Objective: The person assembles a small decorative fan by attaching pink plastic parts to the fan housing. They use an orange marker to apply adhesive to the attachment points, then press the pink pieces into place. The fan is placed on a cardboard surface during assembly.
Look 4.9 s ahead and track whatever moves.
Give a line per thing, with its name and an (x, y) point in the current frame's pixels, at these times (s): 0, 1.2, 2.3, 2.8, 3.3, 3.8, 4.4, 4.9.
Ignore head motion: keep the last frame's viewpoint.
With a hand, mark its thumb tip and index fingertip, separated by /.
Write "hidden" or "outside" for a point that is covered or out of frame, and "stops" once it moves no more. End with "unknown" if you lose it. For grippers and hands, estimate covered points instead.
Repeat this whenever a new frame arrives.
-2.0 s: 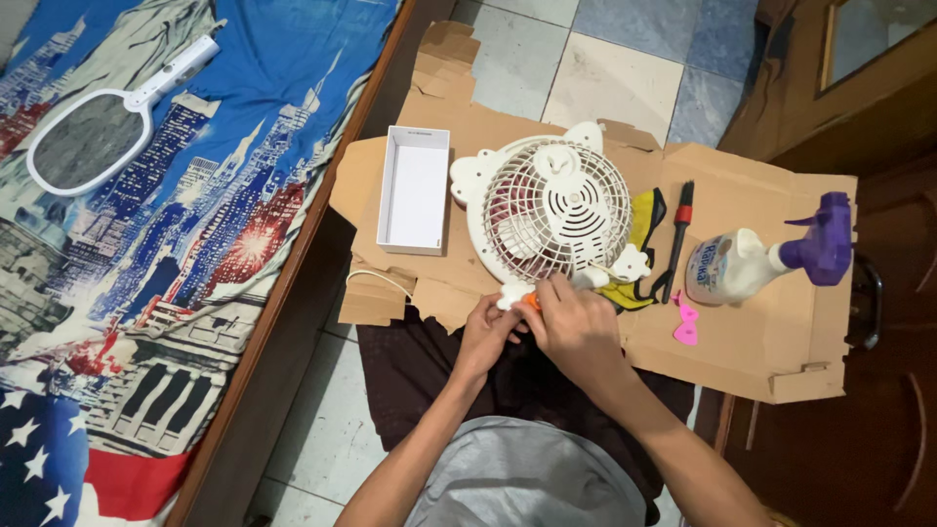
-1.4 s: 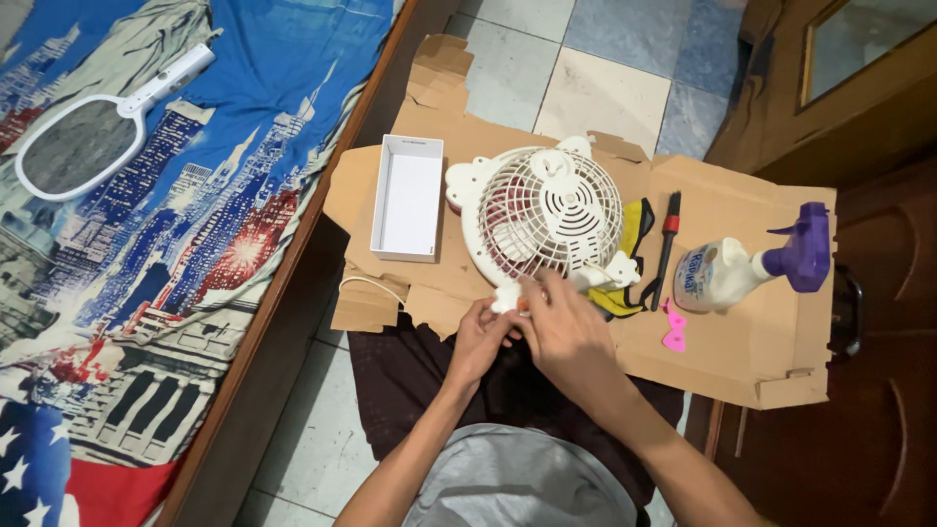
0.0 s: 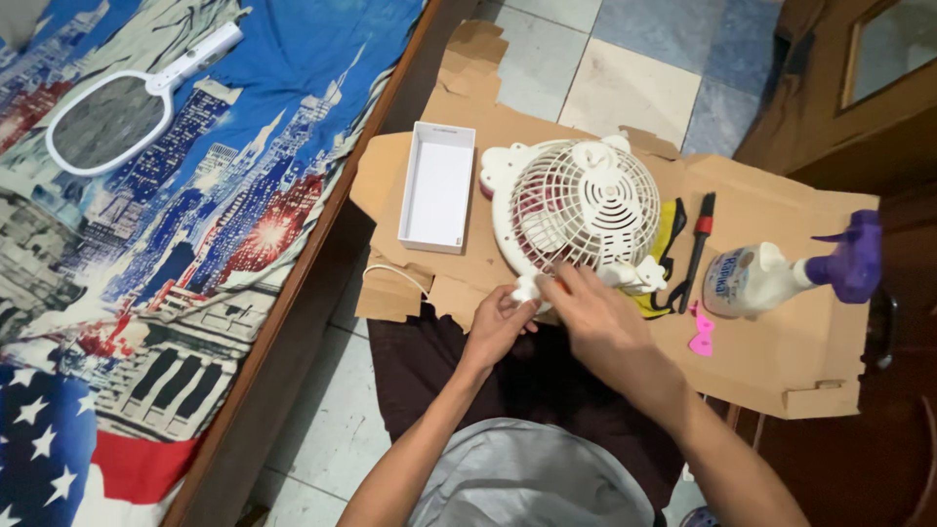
right hand: (554, 312)/(547, 284) (544, 278)/(566, 266) (557, 291)/(541, 272) (552, 299)/(541, 288) (537, 302)/(533, 295) (542, 307)/(526, 290) (556, 308)/(544, 292) (534, 313)/(541, 301)

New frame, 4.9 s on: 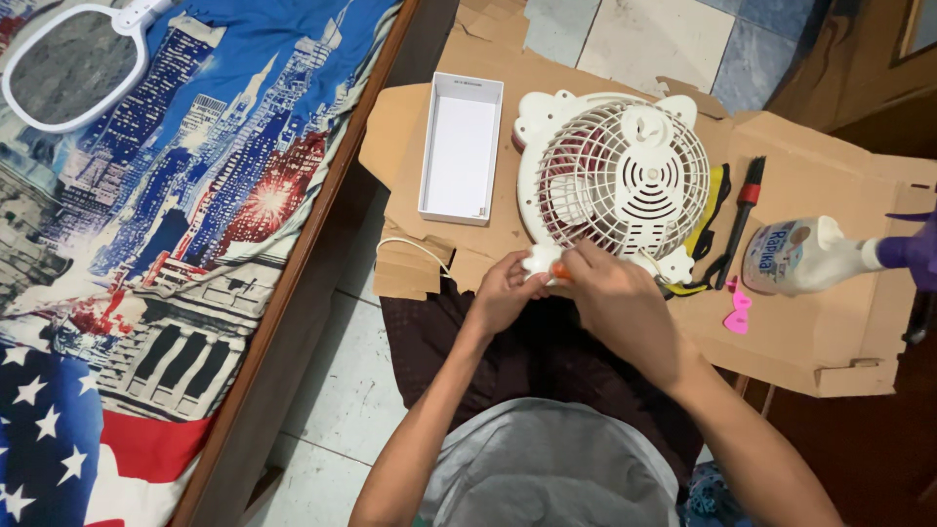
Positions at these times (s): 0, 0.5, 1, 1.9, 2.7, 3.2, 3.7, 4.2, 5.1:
orange-handled tool: (561, 269) (559, 270) (558, 271) (564, 270) (564, 265) (568, 263) (567, 261) (563, 259) (571, 246)
left hand: (545, 275)/(541, 253) (543, 276)/(541, 256) (542, 279)/(541, 259) (543, 274)/(539, 253) (541, 267)/(540, 249) (542, 266)/(541, 249) (544, 265)/(542, 245) (549, 279)/(530, 235) (557, 270)/(537, 226)
right hand: (564, 288)/(573, 276) (578, 292)/(560, 271) (581, 296)/(561, 248) (557, 289)/(578, 252) (550, 279)/(585, 274) (557, 270)/(586, 269) (550, 265)/(580, 266) (559, 265)/(579, 252) (585, 268)/(575, 234)

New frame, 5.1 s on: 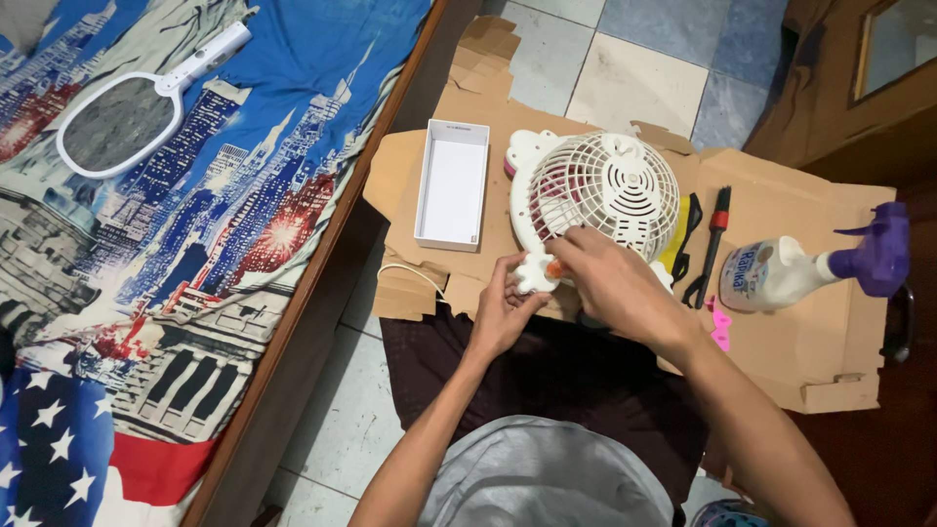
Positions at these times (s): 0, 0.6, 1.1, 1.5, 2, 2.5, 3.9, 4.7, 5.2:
orange-handled tool: (553, 269) (565, 258) (606, 261) hidden hidden hidden hidden (562, 271) (553, 275)
right hand: (567, 289)/(556, 258) (559, 265)/(563, 242) (595, 262)/(614, 244) (567, 301)/(553, 276) (544, 295)/(520, 263) (548, 292)/(520, 260) (538, 272)/(565, 266) (569, 300)/(552, 269) (559, 298)/(556, 259)

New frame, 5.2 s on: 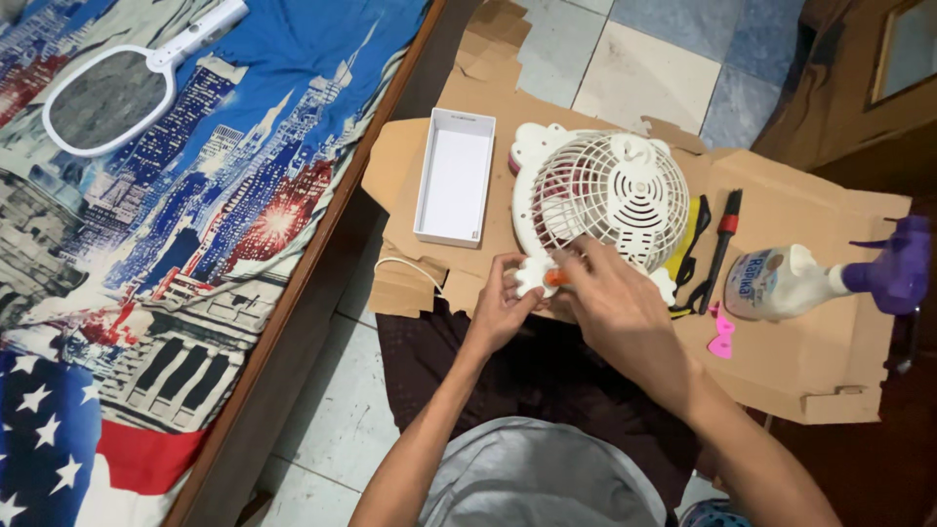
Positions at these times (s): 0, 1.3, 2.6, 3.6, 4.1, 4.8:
white and pink cat-shaped fan: (599, 206) (594, 206) (581, 214) stops
orange-handled tool: (556, 277) (571, 273) (702, 361) (686, 358) (590, 356) (570, 334)
pink heart-shaped plastic piece: (720, 347) (720, 347) hidden (644, 347) (553, 347) (530, 333)
left hand: (539, 291)/(526, 261) (534, 290)/(520, 260) (505, 289)/(510, 281) (512, 308)/(509, 277) (501, 321)/(495, 300) (516, 340)/(520, 307)
right hand: (562, 301)/(561, 261) (566, 283)/(575, 251) (681, 345)/(694, 349) (656, 350)/(652, 351) (561, 352)/(567, 346) (541, 334)/(543, 331)

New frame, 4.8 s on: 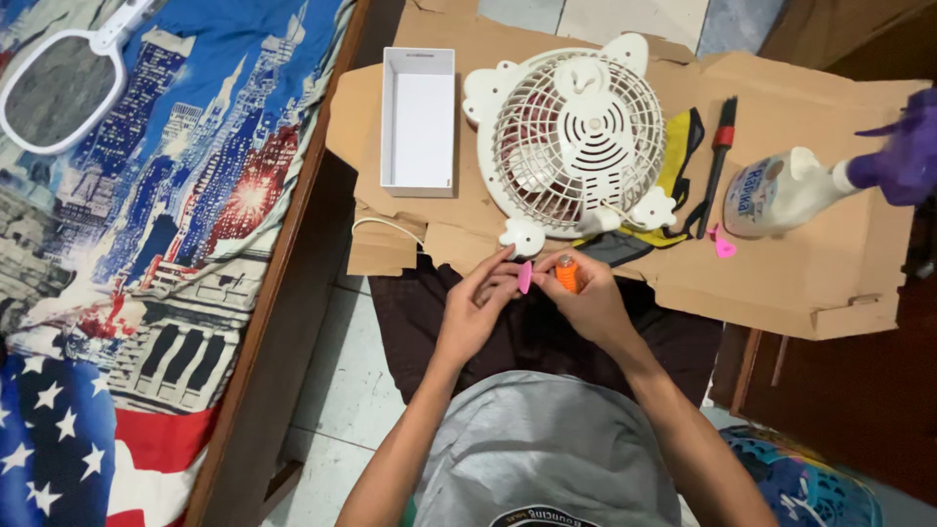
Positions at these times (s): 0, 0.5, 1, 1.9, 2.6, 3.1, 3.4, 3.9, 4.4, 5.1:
white and pink cat-shaped fan: (570, 142) (573, 141) (576, 140) (587, 141) (696, 101) (733, 108) (732, 108) stops
orange-handled tool: (567, 274) (535, 262) (537, 258) (540, 249) (735, 237) (813, 236) (810, 236) (795, 235) stops
pink heart-shaped plastic piece: (524, 277) (492, 276) (489, 269) (498, 263) (608, 233) (694, 220) (708, 223) (703, 216) (706, 213) (666, 202)
left hand: (512, 287)/(513, 252) (483, 279)/(482, 277) (482, 272)/(482, 269) (485, 263)/(489, 261) (599, 241)/(601, 233) (673, 220)/(679, 211) (686, 217)/(696, 209) (693, 210)/(702, 196) (698, 213)/(694, 186) (652, 204)/(654, 193)
right hand: (537, 277)/(539, 275) (535, 259)/(534, 225) (528, 245)/(499, 206) (554, 246)/(520, 209) (709, 231)/(702, 184) (748, 231)/(779, 181) (746, 232)/(775, 185) (734, 232)/(757, 184) stops

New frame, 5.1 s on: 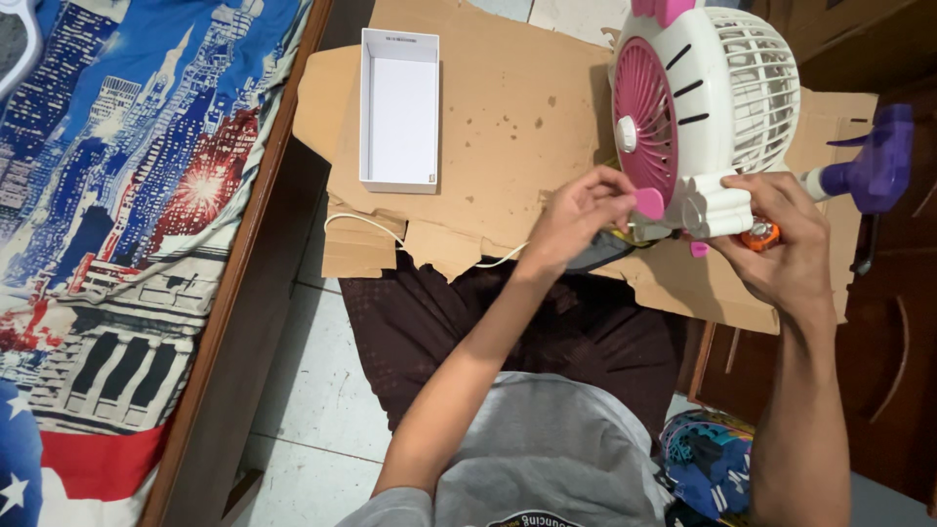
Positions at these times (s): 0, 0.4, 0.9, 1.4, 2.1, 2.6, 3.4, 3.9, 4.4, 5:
white and pink cat-shaped fan: (701, 111) (696, 112) (679, 119) (650, 118) (666, 117) (682, 116) (690, 110) (690, 109) (701, 97) (643, 123)
orange-handled tool: (758, 231) (749, 234) (716, 235) (675, 234) (698, 229) (728, 234) (745, 233) (743, 232) (769, 214) (765, 221)
pink heart-shaped plastic piece: (649, 203) (544, 178) (523, 176) stops
small pink plastic piece: hidden hidden hidden hidden (582, 213) (623, 203) (669, 209) (669, 214) (673, 189) (682, 172)
left hand: (629, 203)/(631, 193) (532, 178)/(529, 172) (634, 285)/(643, 273) (687, 254)/(699, 234) (580, 223)/(583, 205) (622, 211)/(628, 205) (666, 220)/(655, 214) (663, 232)/(660, 217) (663, 197)/(658, 188) (666, 184)/(669, 164)
right hand: (701, 232)/(726, 186) (697, 233)/(716, 179) (674, 237)/(683, 182) (656, 239)/(641, 190) (663, 235)/(662, 179) (686, 238)/(699, 179) (706, 236)/(715, 176) (702, 237)/(710, 177) (719, 208)/(746, 154) (703, 210)/(742, 158)

